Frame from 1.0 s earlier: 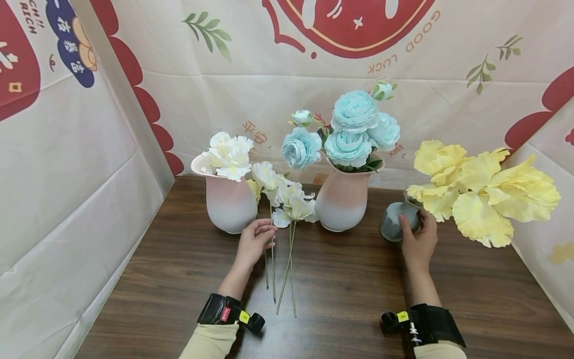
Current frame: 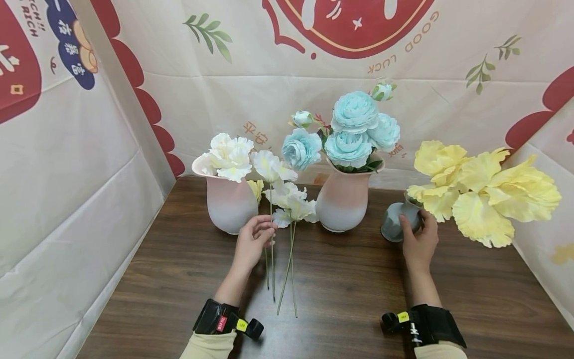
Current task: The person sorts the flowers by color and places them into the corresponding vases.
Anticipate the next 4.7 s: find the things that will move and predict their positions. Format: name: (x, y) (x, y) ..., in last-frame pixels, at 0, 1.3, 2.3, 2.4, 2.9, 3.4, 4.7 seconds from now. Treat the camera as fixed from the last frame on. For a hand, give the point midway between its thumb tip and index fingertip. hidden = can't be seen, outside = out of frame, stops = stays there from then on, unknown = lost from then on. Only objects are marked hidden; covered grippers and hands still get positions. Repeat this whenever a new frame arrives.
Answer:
white artificial iris flower: (272, 171) (252, 141) (183, 109) (174, 106) (122, 93) (80, 84) (103, 98)
left hand: (283, 223) (273, 205) (232, 185) (228, 183) (205, 171) (192, 159) (201, 143)

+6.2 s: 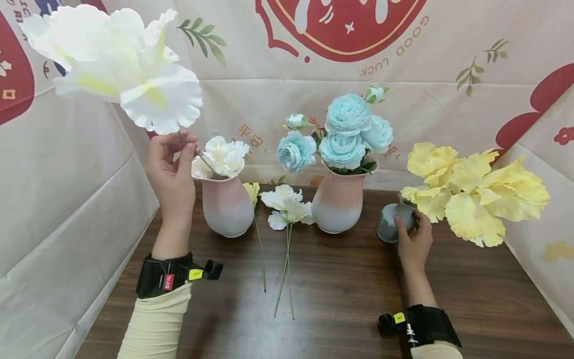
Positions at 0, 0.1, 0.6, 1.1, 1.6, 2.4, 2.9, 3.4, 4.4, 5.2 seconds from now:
white artificial iris flower: (124, 76) (125, 76) (193, 147) (204, 166) stops
left hand: (197, 138) (197, 139) (204, 154) (198, 192) (224, 213) (278, 240) (293, 249) (297, 251) (296, 252) (293, 247)

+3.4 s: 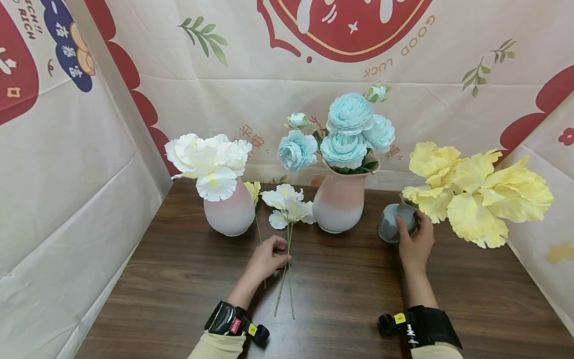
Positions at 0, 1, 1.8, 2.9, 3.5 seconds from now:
white artificial iris flower: (286, 200) (286, 200) (288, 206) (277, 186) (270, 178)
left hand: (298, 250) (297, 251) (294, 247) (284, 234) (277, 226)

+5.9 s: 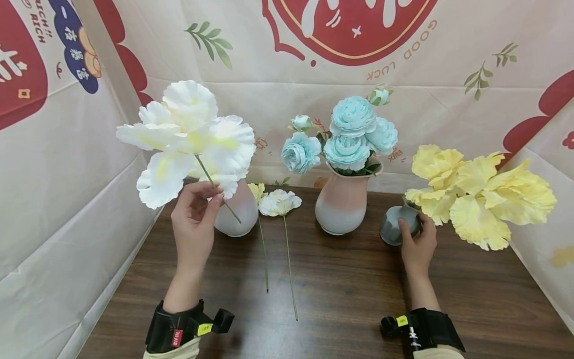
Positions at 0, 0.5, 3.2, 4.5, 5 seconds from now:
white artificial iris flower: (188, 145) (163, 139) (52, 158) (174, 109) (201, 165)
left hand: (227, 191) (213, 187) (151, 171) (213, 153) (207, 183)

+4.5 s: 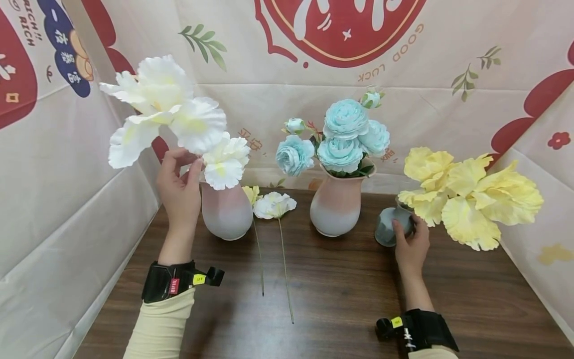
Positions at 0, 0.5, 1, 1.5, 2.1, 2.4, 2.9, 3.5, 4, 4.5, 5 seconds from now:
white artificial iris flower: (167, 112) (195, 168) stops
white artificial iris flower: (275, 207) (275, 207) (275, 207) (275, 207) (275, 207) (275, 207) (275, 207) (275, 207) (285, 208) (284, 206) (285, 195)
left hand: (206, 156) (201, 186) (213, 212) (237, 227) (267, 235) (278, 241) (292, 250) (294, 264) (288, 262) (287, 263) (284, 248)

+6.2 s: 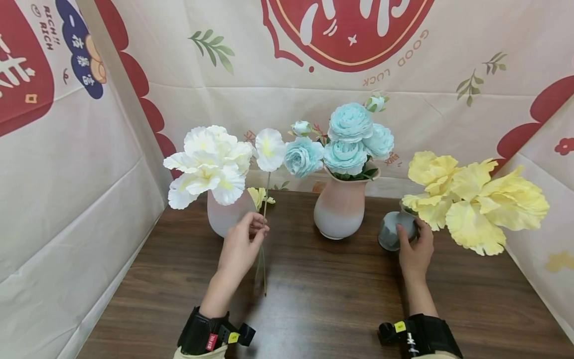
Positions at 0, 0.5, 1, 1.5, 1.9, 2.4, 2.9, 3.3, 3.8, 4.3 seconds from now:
white artificial iris flower: (270, 155) (261, 146) (220, 159) (171, 178) (112, 201) (119, 179) (144, 141) (162, 105) (194, 82) (223, 158)
left hand: (274, 226) (268, 216) (253, 202) unknown

